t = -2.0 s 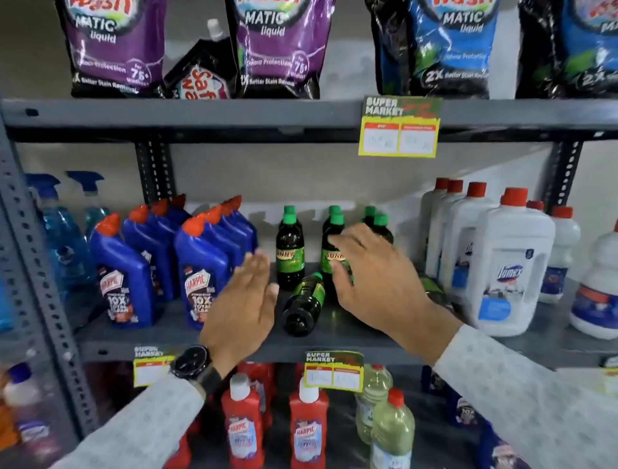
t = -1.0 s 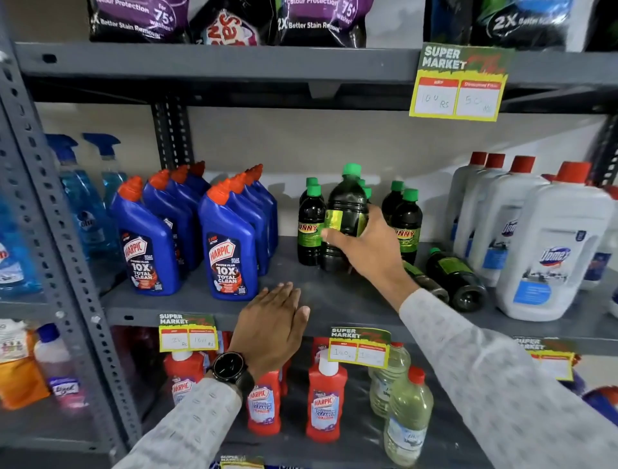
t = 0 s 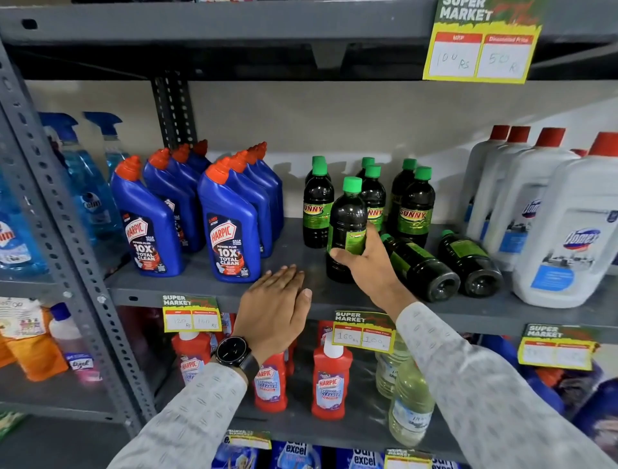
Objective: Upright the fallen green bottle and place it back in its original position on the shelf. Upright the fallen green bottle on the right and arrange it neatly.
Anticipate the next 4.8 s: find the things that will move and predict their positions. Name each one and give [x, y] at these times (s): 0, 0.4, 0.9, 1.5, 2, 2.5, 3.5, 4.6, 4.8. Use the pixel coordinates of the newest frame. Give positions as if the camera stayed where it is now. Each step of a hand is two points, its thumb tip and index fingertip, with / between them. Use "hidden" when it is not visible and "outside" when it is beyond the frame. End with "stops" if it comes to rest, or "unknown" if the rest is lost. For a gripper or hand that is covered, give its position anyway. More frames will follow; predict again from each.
dark Sunny bottle with green cap: [418, 267] [418, 267] [418, 267] [418, 267] [420, 267] [434, 253] [404, 228] [396, 229] [395, 229]
right hand: [330, 253]/[347, 224] [333, 259]/[349, 225] [326, 259]/[351, 225] [322, 262]/[348, 227] [394, 229]/[408, 220] [402, 247]/[422, 225] [375, 242]/[423, 213] [382, 249]/[405, 223] [376, 247]/[404, 222]

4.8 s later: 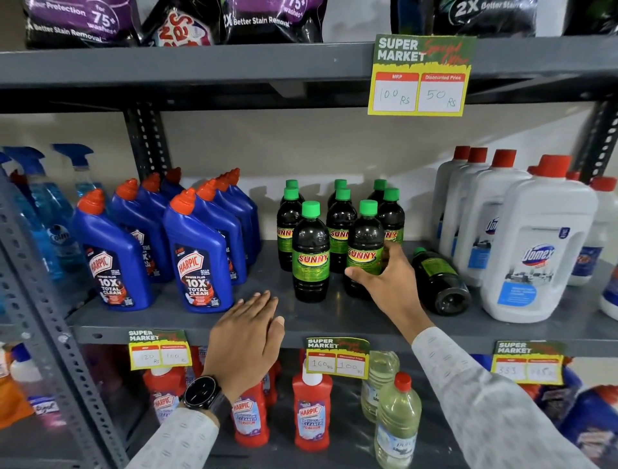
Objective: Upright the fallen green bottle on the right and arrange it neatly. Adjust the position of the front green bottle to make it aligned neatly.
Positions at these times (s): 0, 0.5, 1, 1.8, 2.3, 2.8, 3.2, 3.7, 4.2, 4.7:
dark Sunny bottle with green cap: [311, 253] [311, 253] [311, 253] [311, 253] [311, 253] [311, 253] [311, 253] [311, 253] [310, 251] [281, 259]
dark Sunny bottle with green cap: [365, 251] [361, 252] [361, 252] [361, 252] [361, 252] [361, 252] [361, 252] [361, 252] [360, 247] [340, 258]
dark Sunny bottle with green cap: [439, 280] [439, 280] [435, 288] [421, 242] [409, 256] [410, 255] [411, 252] [405, 252] stops
left hand: [278, 318]/[274, 302] [278, 317]/[275, 300] [278, 318]/[274, 296] [277, 319]/[273, 303] [278, 319]/[273, 303] [276, 319]/[272, 304] [277, 318]/[273, 303] [278, 312]/[274, 290] [326, 288]/[302, 258] [293, 298]/[276, 268]
right hand: [348, 270]/[374, 243] [387, 243]/[397, 225] [408, 280]/[426, 262] [398, 247]/[437, 224] [396, 266]/[422, 237] [390, 273]/[407, 248] [389, 274]/[420, 244] [408, 261]/[438, 236] [338, 287]/[371, 256] [320, 299]/[352, 272]

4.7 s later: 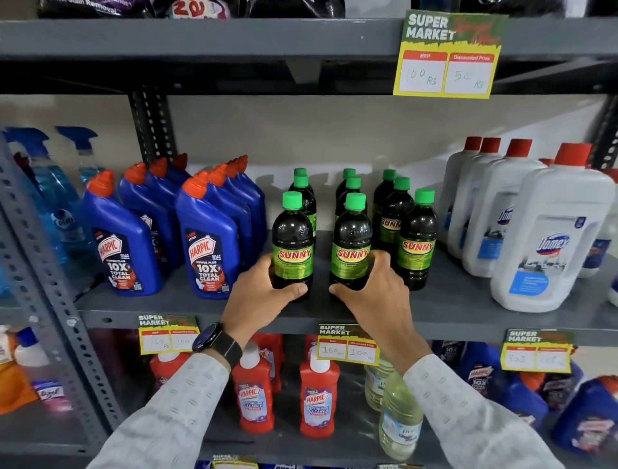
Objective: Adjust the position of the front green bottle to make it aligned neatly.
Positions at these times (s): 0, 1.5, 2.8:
left hand: [305, 284]/[287, 255] [368, 288]/[337, 245] [372, 294]/[344, 247]
right hand: [331, 286]/[364, 260] [400, 275]/[429, 250] [405, 290]/[439, 248]

